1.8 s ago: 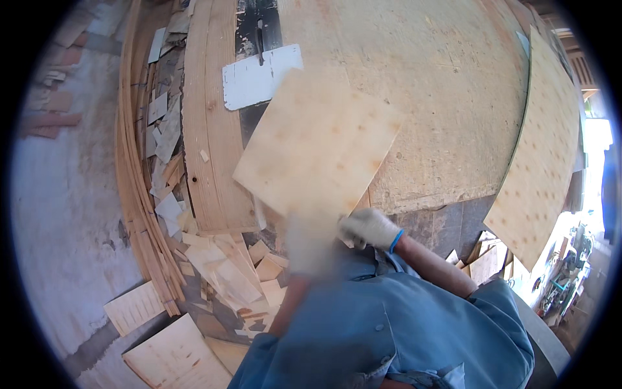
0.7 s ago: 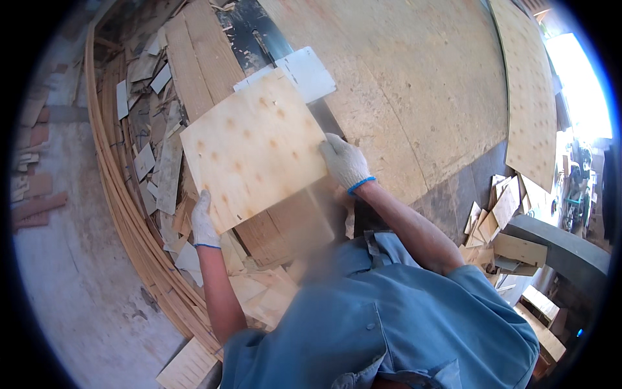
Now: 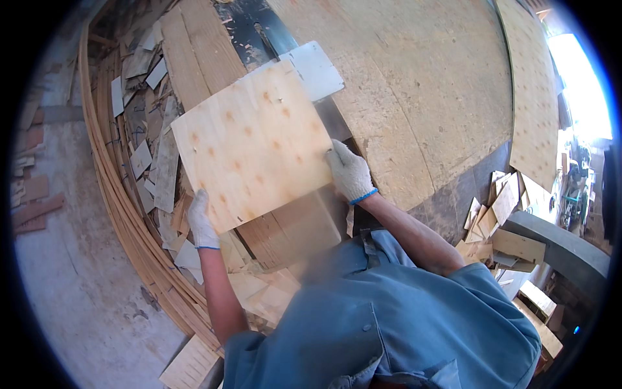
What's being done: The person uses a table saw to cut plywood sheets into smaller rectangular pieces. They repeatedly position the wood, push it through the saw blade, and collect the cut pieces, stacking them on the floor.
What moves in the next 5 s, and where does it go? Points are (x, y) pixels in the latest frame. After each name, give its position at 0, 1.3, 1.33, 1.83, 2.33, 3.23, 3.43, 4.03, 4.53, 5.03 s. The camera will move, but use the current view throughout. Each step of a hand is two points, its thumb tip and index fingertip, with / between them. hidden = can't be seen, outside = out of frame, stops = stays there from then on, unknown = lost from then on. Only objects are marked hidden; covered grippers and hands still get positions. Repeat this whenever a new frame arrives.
small knotty plywood panel: (253, 146) (251, 135) (250, 134) (248, 131) (285, 180) (458, 239) (490, 236) (531, 204) stops
left hand: (202, 190)/(207, 184) (195, 175)/(204, 171) (195, 175)/(204, 171) (196, 173)/(204, 167) (240, 227)/(244, 218) (448, 217)/(441, 220) (451, 204)/(448, 209) (485, 150)/(475, 157) (485, 133)/(475, 135) (490, 132)/(479, 137)
right hand: (330, 153)/(328, 144) (324, 128)/(321, 127) (324, 128)/(322, 126) (326, 121)/(325, 119) (365, 184)/(365, 185) (487, 274)/(478, 278) (510, 264)/(503, 266) (522, 220)/(520, 224) (547, 182)/(544, 182) (548, 162)/(543, 165)

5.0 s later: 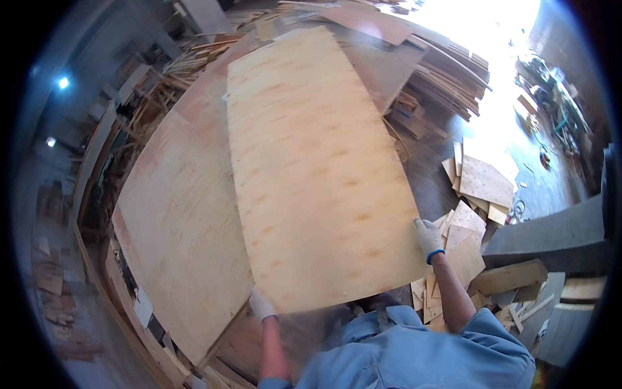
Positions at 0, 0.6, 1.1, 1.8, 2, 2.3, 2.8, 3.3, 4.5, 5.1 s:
large plywood sheet: (311, 175) (305, 192) (271, 255) (237, 271) (243, 271) (239, 275) (217, 247) (217, 247) hidden hidden
left hand: (249, 287)/(261, 287) (262, 287)/(260, 282) (253, 346)/(259, 341) (248, 370)/(251, 364) (267, 376)/(270, 369) (286, 364)/(286, 354) (245, 336)/(257, 331) (297, 338)/(301, 340) (353, 338)/(346, 339) (422, 273)/(419, 270)
right hand: (418, 219)/(415, 228) (425, 212)/(425, 224) (396, 275)/(395, 281) (334, 260)/(342, 256) (371, 278)/(367, 285) (350, 279)/(342, 290) (319, 281)/(320, 283) (386, 346)/(389, 348) (389, 368)/(384, 371) (430, 320)/(426, 323)

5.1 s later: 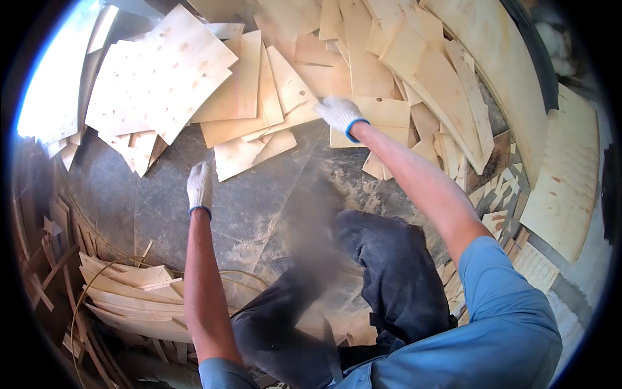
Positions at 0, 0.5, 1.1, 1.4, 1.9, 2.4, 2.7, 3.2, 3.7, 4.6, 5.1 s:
plywood piece with red stripe: (233, 86) (233, 86) (233, 86) (233, 86) (233, 86) (246, 113) (289, 160) (288, 161) (262, 193) (227, 183) (207, 158)
slant-edged plywood piece: (255, 112) (252, 114) (253, 130) (270, 170) (268, 189) (268, 189) (268, 189) (268, 189) (277, 150) (227, 126) (236, 151)
plywood piece with dark knot and streak: (292, 95) (291, 97) (265, 154) (266, 220) (266, 232) (266, 232) (266, 232) (266, 232) (266, 232) (272, 220) (265, 206)
pale rectangular plywood piece: (251, 155) (251, 155) (251, 155) (270, 235) (266, 245) stops
left hand: (205, 163)/(204, 164) (200, 116)/(200, 120) (210, 126)/(213, 132) (233, 187)/(230, 194) (216, 154)/(218, 154) (203, 162)/(216, 160) (220, 165)/(229, 165) (244, 156)/(239, 153) (223, 197)/(226, 204) (190, 202)/(199, 207) (170, 203)/(175, 202)
right hand: (315, 107)/(326, 109) (283, 80)/(296, 87) (278, 123)/(285, 131) (293, 194)/(300, 201) (263, 100)/(261, 104) (253, 144)/(263, 147) (296, 195)/(300, 199) (318, 164)/(315, 167) (295, 191)/(301, 190) (298, 176)/(295, 176) (298, 196)/(299, 198)

